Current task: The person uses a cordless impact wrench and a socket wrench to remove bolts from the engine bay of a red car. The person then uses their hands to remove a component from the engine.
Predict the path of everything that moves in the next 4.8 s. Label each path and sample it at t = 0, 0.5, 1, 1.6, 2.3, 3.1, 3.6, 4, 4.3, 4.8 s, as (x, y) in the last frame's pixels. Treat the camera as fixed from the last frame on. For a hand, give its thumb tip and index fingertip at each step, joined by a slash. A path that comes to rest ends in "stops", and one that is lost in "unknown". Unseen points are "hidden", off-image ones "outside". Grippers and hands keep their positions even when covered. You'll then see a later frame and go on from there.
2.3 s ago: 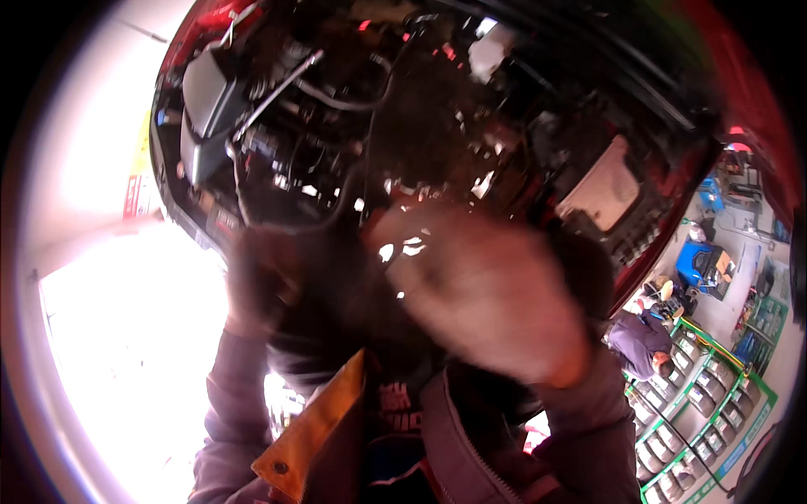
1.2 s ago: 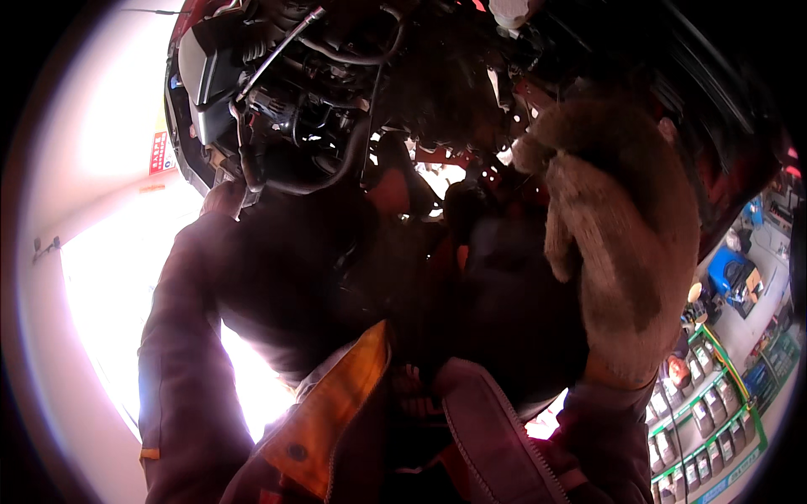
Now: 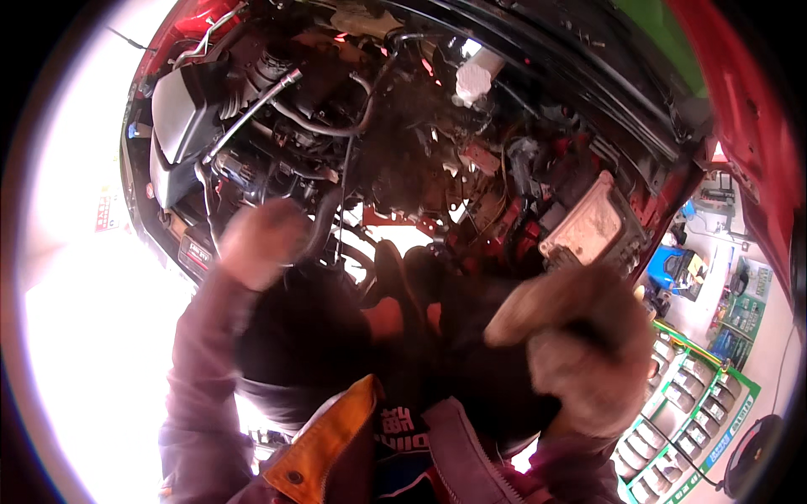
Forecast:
left hand: (300, 224)/(302, 222) (375, 238)/(374, 239) (382, 231)/(375, 229) (377, 214)/(366, 199) (381, 221)/(381, 207) (407, 237)/(406, 237) (420, 212)/(418, 222) (420, 212)/(419, 222) (418, 210)/(417, 225) (400, 204)/(396, 196)
right hand: (539, 346)/(519, 305) (483, 351)/(466, 340) (561, 320)/(549, 308) (521, 298)/(522, 291) (526, 283)/(505, 272) (511, 217)/(502, 209) (464, 241)/(455, 236) (457, 232)/(446, 231) (458, 225)/(445, 224) (458, 228)/(445, 220)

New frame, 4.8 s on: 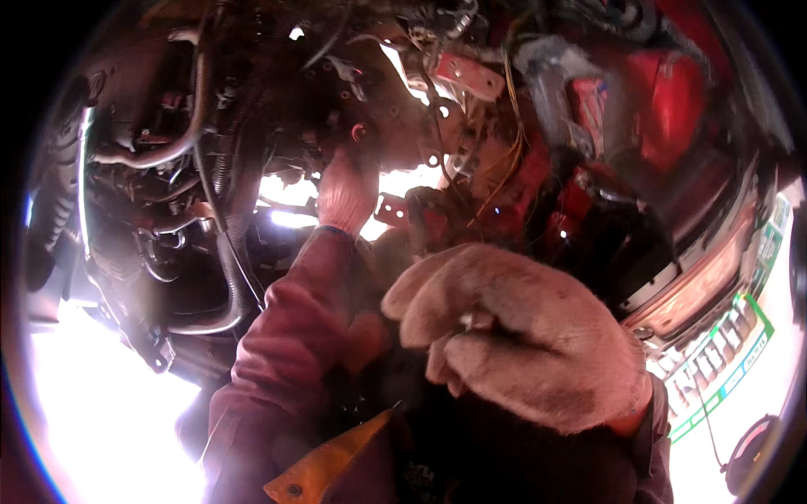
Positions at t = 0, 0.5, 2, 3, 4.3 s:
small metal bolt: (477, 321) hidden (499, 314) hidden hidden
left hand: (367, 164)/(360, 150) (376, 125)/(373, 102) (379, 128)/(377, 123) (372, 124)/(364, 118) (383, 116)/(380, 117)
right hand: (454, 341)/(420, 330) (450, 375)/(407, 365) (492, 338)/(440, 321) (504, 327)/(446, 314) (429, 367)/(395, 349)

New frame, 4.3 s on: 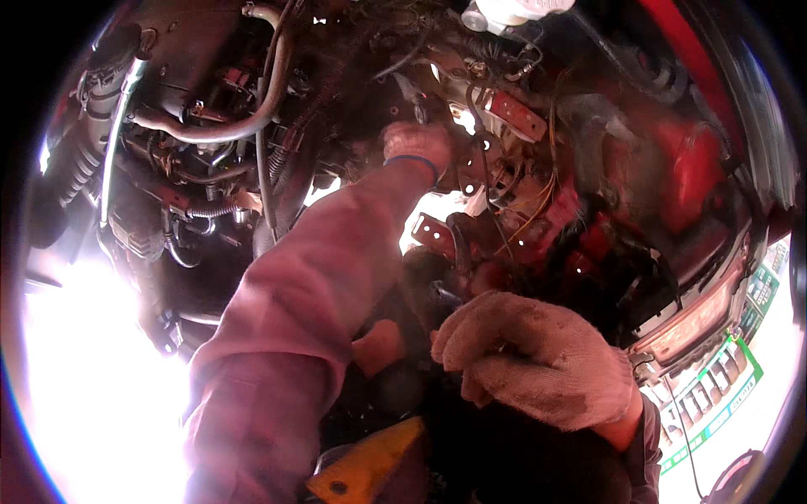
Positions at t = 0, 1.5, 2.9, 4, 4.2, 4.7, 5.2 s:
left hand: (427, 136)/(423, 136) (399, 312)/(409, 296) (412, 344)/(412, 342) (407, 346)/(409, 344) stops
right hand: (485, 369)/(455, 353) (542, 156)/(545, 151) (516, 145)/(523, 131) (515, 144)/(524, 140) (509, 148)/(522, 140) (517, 146)/(522, 138) (505, 152)/(523, 132)

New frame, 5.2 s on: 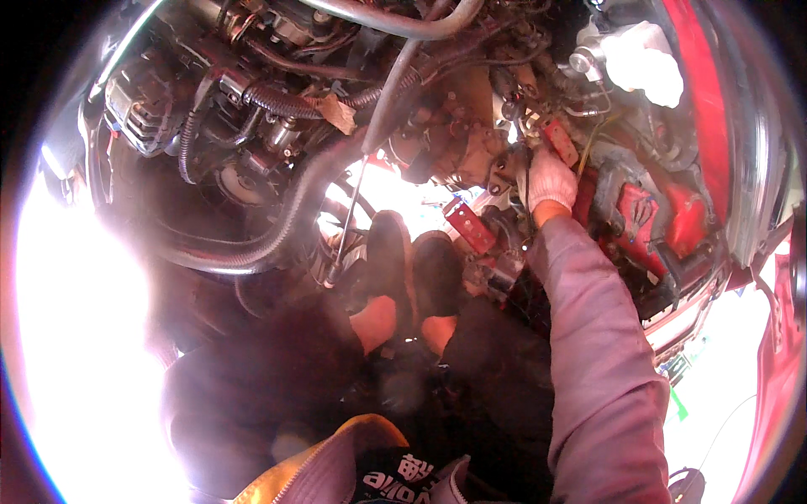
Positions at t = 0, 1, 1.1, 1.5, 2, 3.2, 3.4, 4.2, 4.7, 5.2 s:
left hand: (373, 338)/(377, 332) (371, 334)/(373, 331) (373, 334)/(374, 330) (376, 331)/(376, 330) (373, 331)/(372, 326) (382, 327)/(384, 319) (382, 326)/(384, 317) (299, 328)/(304, 310) (488, 497)/(546, 357) (50, 349)/(118, 251)
right hand: (523, 166)/(541, 154) (537, 162)/(540, 154) (538, 160)/(541, 152) (527, 166)/(539, 152) (529, 158)/(528, 158) (529, 161)/(536, 154) (526, 162)/(536, 154) (545, 148)/(549, 139) outside (658, 191)/(635, 170)

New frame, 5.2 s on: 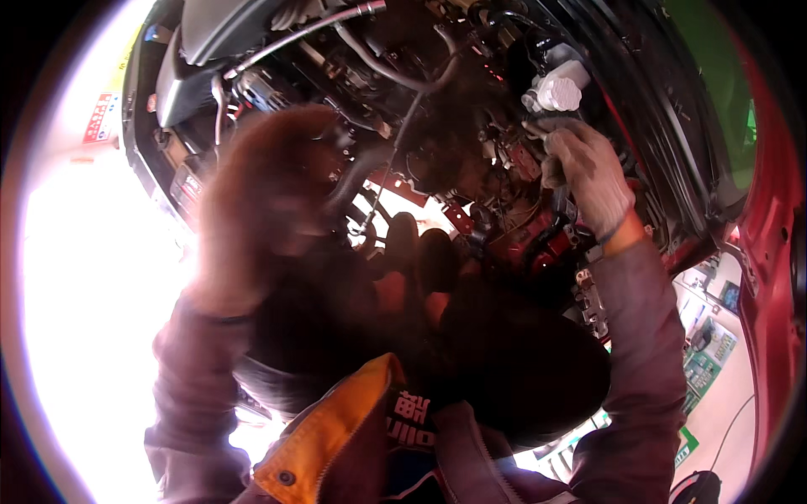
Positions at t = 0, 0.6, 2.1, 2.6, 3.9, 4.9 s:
left hand: (264, 130)/(312, 125) (166, 262)/(157, 255) (178, 244)/(167, 228) (173, 246)/(153, 234) (170, 251)/(151, 240) (168, 260)/(151, 249)
right hand: (549, 147)/(538, 142) (505, 187)/(509, 180) (488, 181)/(503, 177) stops

